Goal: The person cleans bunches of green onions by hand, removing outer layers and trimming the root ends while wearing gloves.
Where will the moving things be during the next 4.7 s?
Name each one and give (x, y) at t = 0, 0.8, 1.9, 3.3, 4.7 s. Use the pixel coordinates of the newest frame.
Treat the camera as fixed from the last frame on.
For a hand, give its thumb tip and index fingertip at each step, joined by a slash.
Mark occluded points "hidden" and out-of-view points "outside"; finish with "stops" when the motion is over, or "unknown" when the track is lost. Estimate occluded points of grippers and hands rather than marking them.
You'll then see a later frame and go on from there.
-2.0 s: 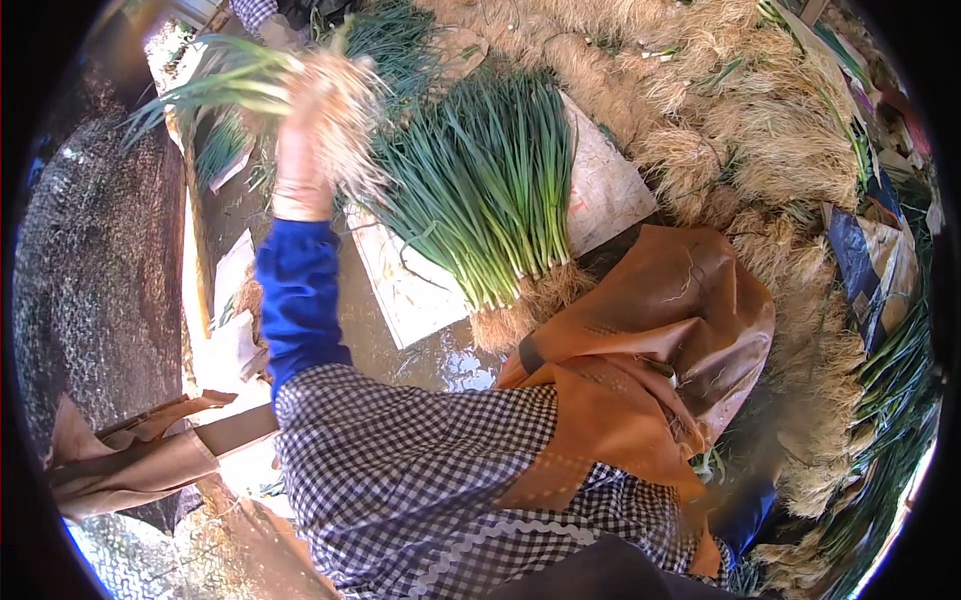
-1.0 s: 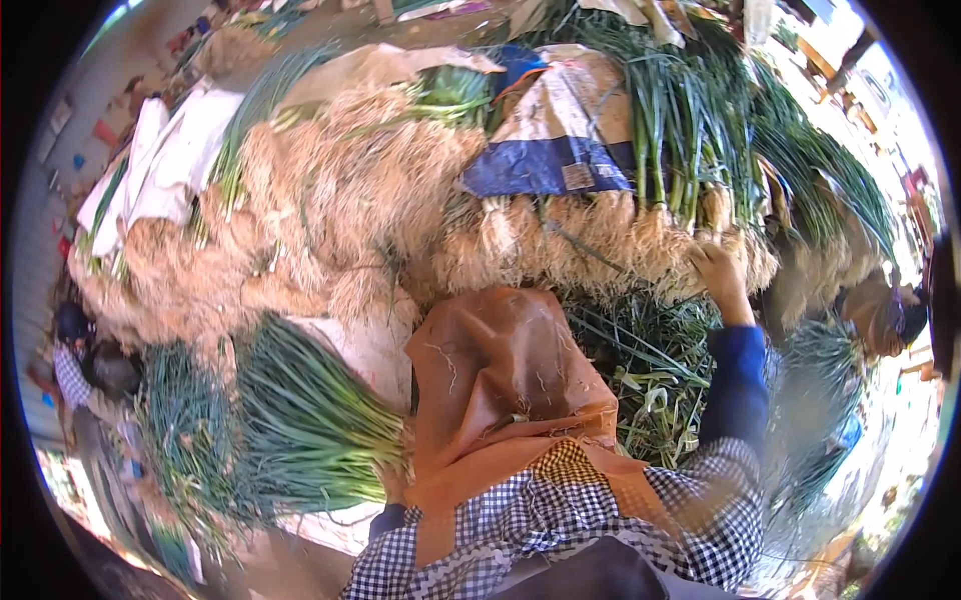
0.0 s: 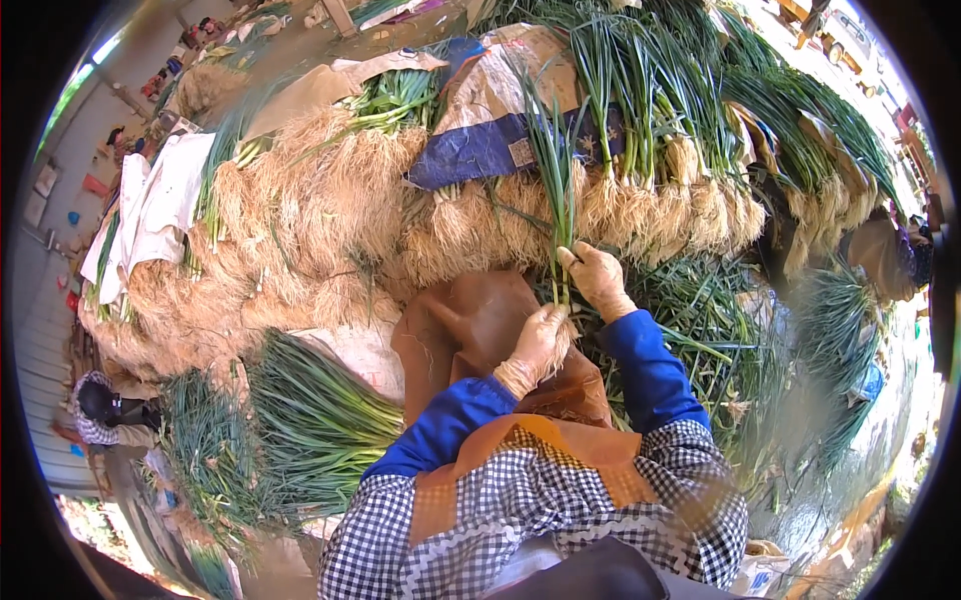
bunch of green onions: (562, 210) (555, 227) (727, 174) (561, 239) (545, 237)
left hand: (561, 305)/(570, 308) (538, 300)/(546, 298) (611, 391)/(620, 376) (554, 289)/(561, 299) (543, 294)/(559, 296)
right hand: (563, 253)/(576, 260) (545, 312)/(560, 317) (688, 218)/(684, 221) (629, 295)/(642, 296) (573, 240)/(563, 256)

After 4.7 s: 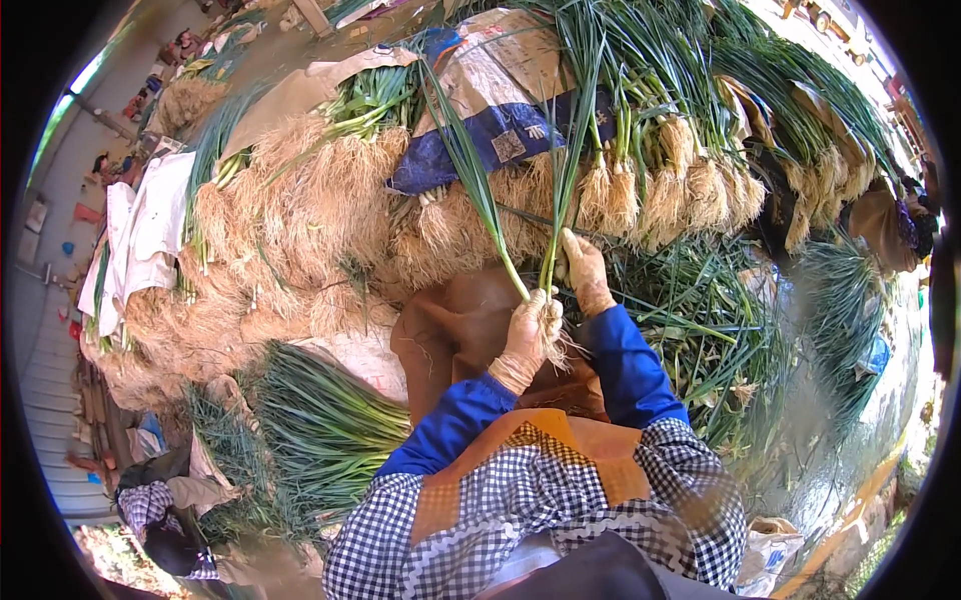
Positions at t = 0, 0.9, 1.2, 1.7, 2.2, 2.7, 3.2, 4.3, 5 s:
bunch of green onions: (533, 232) (507, 191) (534, 221) (531, 229) (520, 228) (484, 217) (472, 234) (480, 239) (508, 243)
left hand: (537, 290)/(553, 291) (552, 261)/(553, 252) (593, 297)/(585, 291) (568, 291)/(572, 285) (544, 291)/(554, 277) (502, 273)/(519, 255) (526, 302)/(529, 287) (520, 302)/(532, 297) (556, 308)/(576, 308)
right hand: (563, 232)/(555, 249) (611, 134)/(629, 143) (605, 261)/(616, 278) (614, 245)/(626, 210) (658, 367)/(675, 365) (598, 362)/(604, 354) (573, 233)/(563, 245) (544, 325)/(556, 326) (577, 258)/(563, 270)

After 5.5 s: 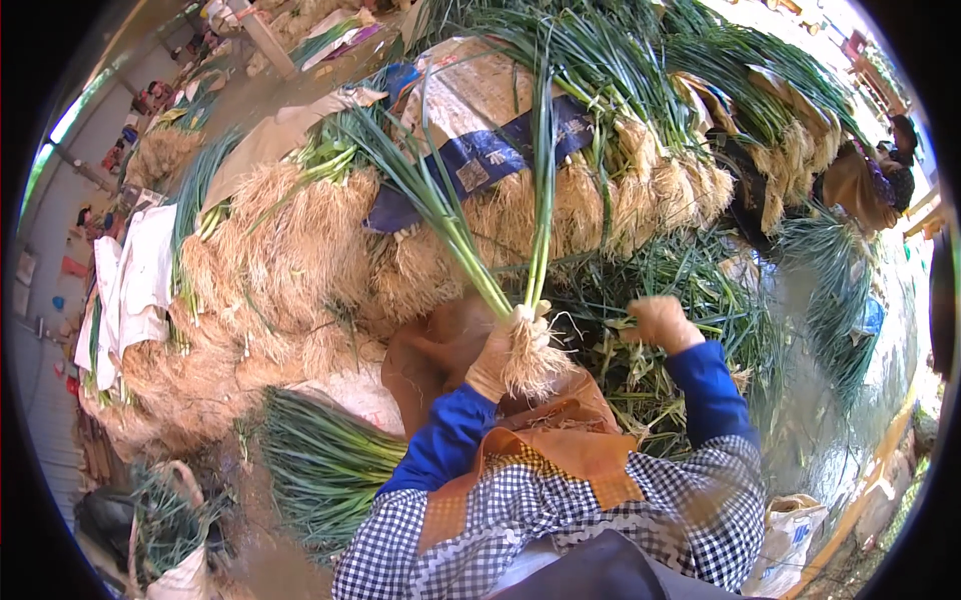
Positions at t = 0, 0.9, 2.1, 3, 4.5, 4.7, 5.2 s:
bunch of green onions: (480, 252) (440, 221) (475, 247) (482, 243) stops
left hand: (516, 311)/(546, 308) (513, 287)/(516, 282) (539, 288)/(541, 281) (532, 295)/(530, 287) (551, 299)/(548, 286) (532, 289)/(527, 280) (527, 304)/(541, 297)
right hand: (613, 323)/(623, 316) (624, 183)/(634, 183) (622, 308)/(612, 319) (586, 364)/(594, 365) (550, 233)/(551, 240) (602, 329)/(599, 335) (547, 218)/(524, 225)

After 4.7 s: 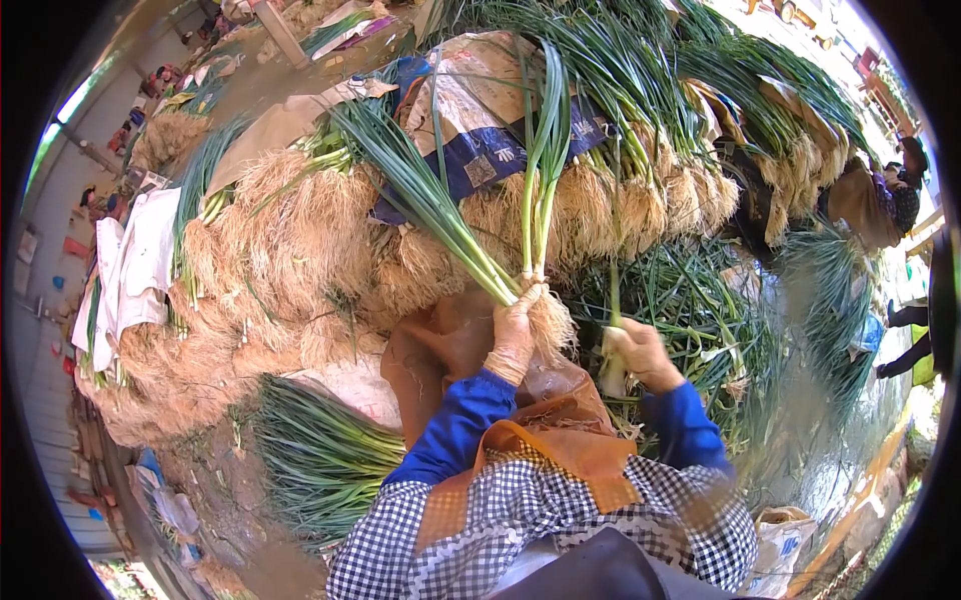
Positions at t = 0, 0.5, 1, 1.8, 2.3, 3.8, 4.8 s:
bunch of green onions: (488, 240) (495, 240) (484, 236) (444, 238) (481, 232) (535, 252) (501, 248)
left hand: (539, 287)/(535, 277) (534, 301)/(548, 295) (530, 301)/(535, 290) (499, 291)/(531, 272) (526, 305)/(542, 282) (544, 320)/(566, 318) (536, 308)/(547, 305)
right hand: (607, 330)/(603, 337) (558, 217)/(535, 222) (550, 311)/(543, 319) (595, 247)/(595, 257) (624, 147)/(640, 150) (598, 250)/(566, 259) (552, 311)/(564, 315)

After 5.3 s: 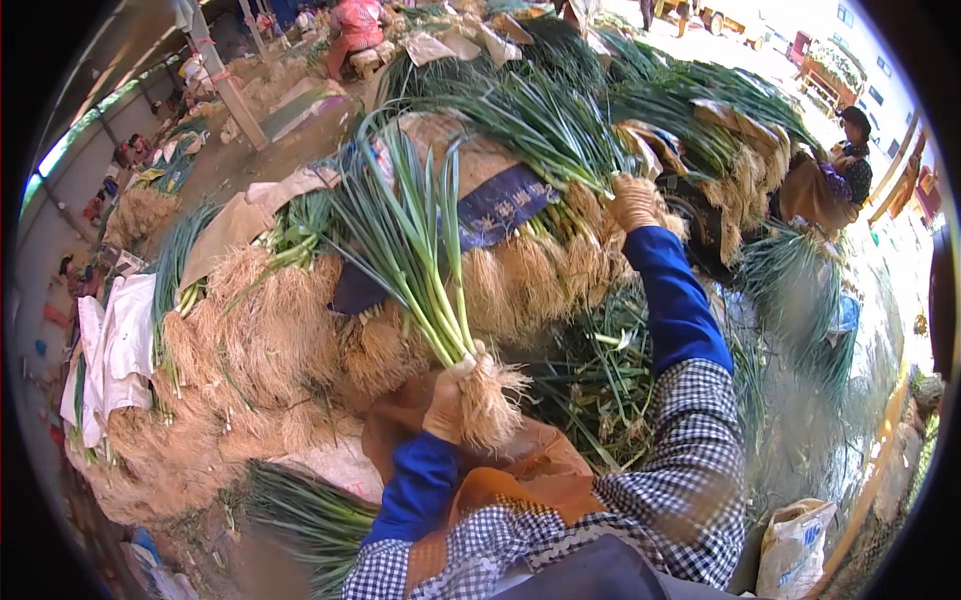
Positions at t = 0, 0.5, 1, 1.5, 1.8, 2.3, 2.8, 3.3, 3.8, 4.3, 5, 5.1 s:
bunch of green onions: (428, 292) (455, 305) (456, 307) (464, 311) (450, 307) (452, 301) (462, 304) (439, 321) (452, 331) (436, 334) (431, 312) (445, 321)
left hand: (470, 366)/(480, 350) (519, 369)/(528, 351) (512, 370)/(520, 363) (518, 374)/(526, 366) (517, 380)/(515, 381) (508, 364)/(515, 365) (508, 364)/(522, 362) (478, 401)/(496, 391) (517, 391)/(519, 382) (490, 401)/(493, 379) (494, 375)/(508, 355) (510, 377)/(523, 363)
right hand: (602, 196)/(612, 185) (529, 318)/(527, 307) (540, 360)/(556, 371) (527, 290)/(542, 288) (497, 303)/(527, 294) (517, 365)/(528, 374) (562, 334)/(546, 335) (575, 294)/(561, 309) (524, 358)/(535, 366) (564, 264)/(567, 263) (574, 269)/(589, 269) (556, 311)/(561, 313)

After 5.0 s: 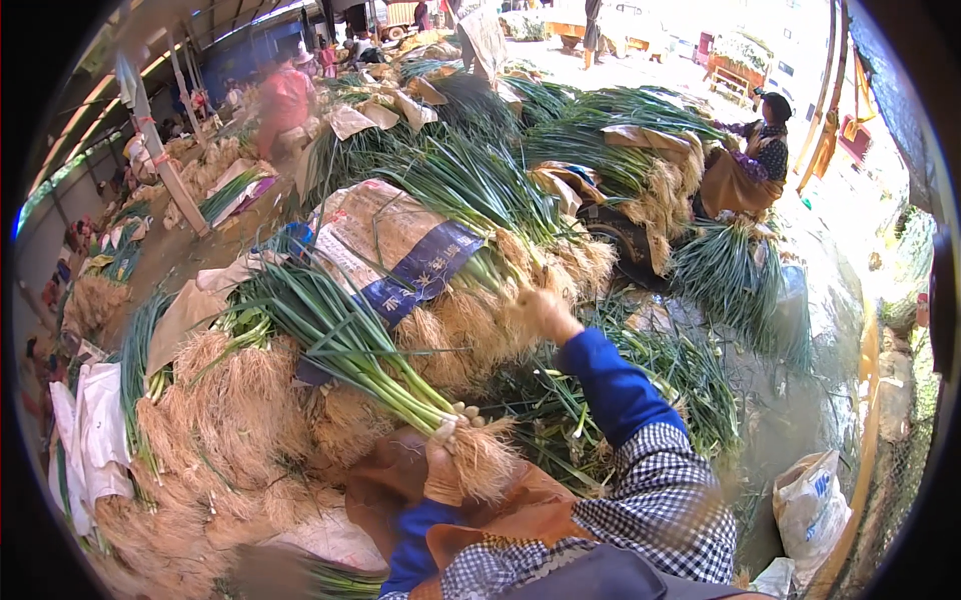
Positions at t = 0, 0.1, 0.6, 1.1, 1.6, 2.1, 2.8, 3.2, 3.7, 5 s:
bunch of green onions: (383, 375) (397, 382) (426, 392) (426, 401) (416, 394) (401, 396) (445, 389) (446, 392) (434, 396) (421, 410)
small clump of green onions: hidden hidden hidden hidden hidden (464, 215) (506, 336) (503, 337) (497, 341) (491, 325)
left hand: (452, 423)/(461, 403) (467, 422)/(477, 407) (492, 433)/(496, 423) (489, 434)/(496, 423) (455, 441)/(483, 411) (480, 446)/(494, 427) (511, 423)/(511, 415) (507, 426)/(508, 420) (507, 424)/(508, 419) (486, 450)/(487, 444)
right hand: (506, 314)/(521, 311) (498, 354)/(503, 356) (496, 368)/(497, 383) (543, 395)/(542, 385) (563, 458)/(569, 450) (484, 251)/(499, 241) (532, 396)/(541, 402) (521, 364)/(540, 352) (516, 393)/(528, 398) (480, 368)/(492, 348)

